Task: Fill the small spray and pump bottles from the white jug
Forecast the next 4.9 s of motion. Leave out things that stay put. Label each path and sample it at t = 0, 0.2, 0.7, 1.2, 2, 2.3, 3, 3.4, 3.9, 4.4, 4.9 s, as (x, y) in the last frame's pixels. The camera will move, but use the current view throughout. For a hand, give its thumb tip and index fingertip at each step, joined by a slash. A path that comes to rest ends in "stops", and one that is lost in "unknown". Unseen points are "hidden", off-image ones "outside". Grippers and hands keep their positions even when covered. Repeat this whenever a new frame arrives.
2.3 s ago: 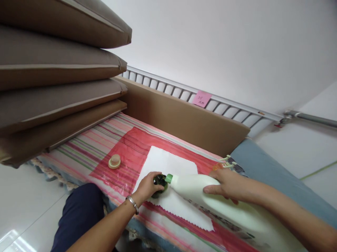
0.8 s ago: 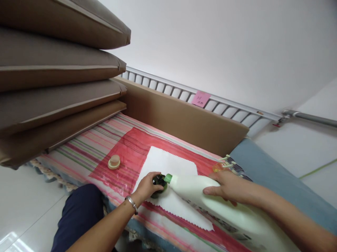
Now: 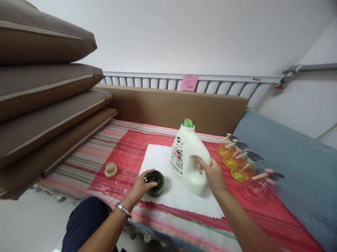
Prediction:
white jug with green spout: (189, 160) (184, 152) stops
dark green bottle: (155, 184) (156, 183) (161, 183) (168, 184) (168, 184) (168, 184) (168, 184) (170, 185) (164, 186) (159, 185) (157, 184)
black pump head with tube: (149, 178) (148, 178) (147, 177) (136, 159) (157, 151) (156, 161) (152, 170) (152, 171) (156, 170) stops
left hand: (156, 182)/(154, 170) (156, 182)/(153, 170) (156, 182)/(152, 168) (150, 162)/(145, 158) (170, 149)/(166, 151) (166, 159)/(164, 161) (160, 174)/(155, 164) (162, 179)/(158, 166) (162, 182)/(157, 170) stops
right hand: (197, 157)/(201, 162) (188, 155)/(192, 158) (198, 167)/(200, 161) (211, 169)/(208, 166) (193, 182)/(188, 183) (192, 183)/(188, 184) (184, 188)/(180, 190) (182, 191)/(178, 192) (159, 177)/(156, 166) (157, 177)/(156, 170) (156, 175)/(156, 167)

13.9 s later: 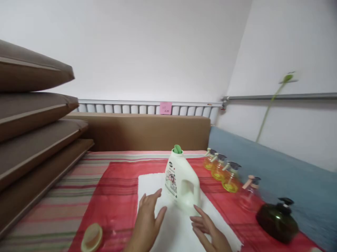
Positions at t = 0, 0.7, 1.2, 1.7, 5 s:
black pump head with tube: (285, 205) (285, 205) (285, 205) (285, 205) (162, 203)
left hand: (163, 208)/(162, 193) (140, 183)/(135, 170) (129, 190)/(109, 171) (140, 189)/(132, 170) unknown
right hand: (195, 222)/(192, 204) (175, 190)/(178, 172) unknown

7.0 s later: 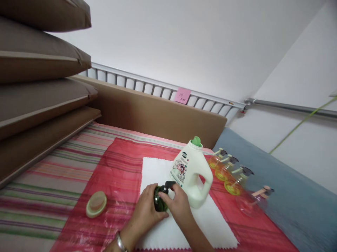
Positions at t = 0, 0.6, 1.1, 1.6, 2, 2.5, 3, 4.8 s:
dark green bottle: (160, 200) (161, 199) (161, 200) (161, 200) (161, 200) (161, 200) (149, 186) hidden
black pump head with tube: (168, 186) (167, 184) (169, 187) (169, 187) (169, 184) (193, 172) (163, 203) (146, 193)
left hand: (165, 213)/(159, 184) (165, 214)/(159, 184) (164, 215)/(159, 185) (163, 215)/(159, 185) (164, 214)/(160, 185) (165, 217)/(159, 185) (153, 196)/(146, 171) (230, 185)/(218, 185)
right hand: (163, 192)/(165, 186) (164, 192)/(164, 181) (163, 194)/(164, 186) (163, 196)/(165, 182) (162, 196)/(164, 182) (182, 175)/(182, 170) (161, 205)/(162, 206) unknown

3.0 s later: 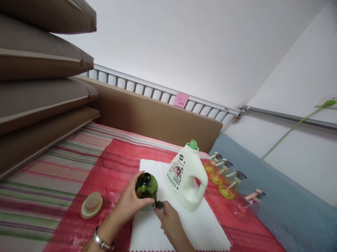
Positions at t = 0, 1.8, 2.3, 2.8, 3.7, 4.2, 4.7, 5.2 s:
white jug with green spout: (186, 176) (197, 175) (193, 191) (180, 195) (189, 193) (195, 198) (198, 196) (198, 195)
dark green bottle: (146, 188) hidden hidden outside (257, 178) (271, 191) (275, 193) (271, 186)
black pump head with tube: (159, 205) (142, 194) stops
left hand: (150, 198)/(143, 172) (224, 187)/(212, 188) (211, 191)/(203, 205) (193, 207)/(187, 210) (197, 190)/(196, 185) (197, 195)/(201, 193) (199, 188)/(203, 187) (201, 184)/(203, 183)

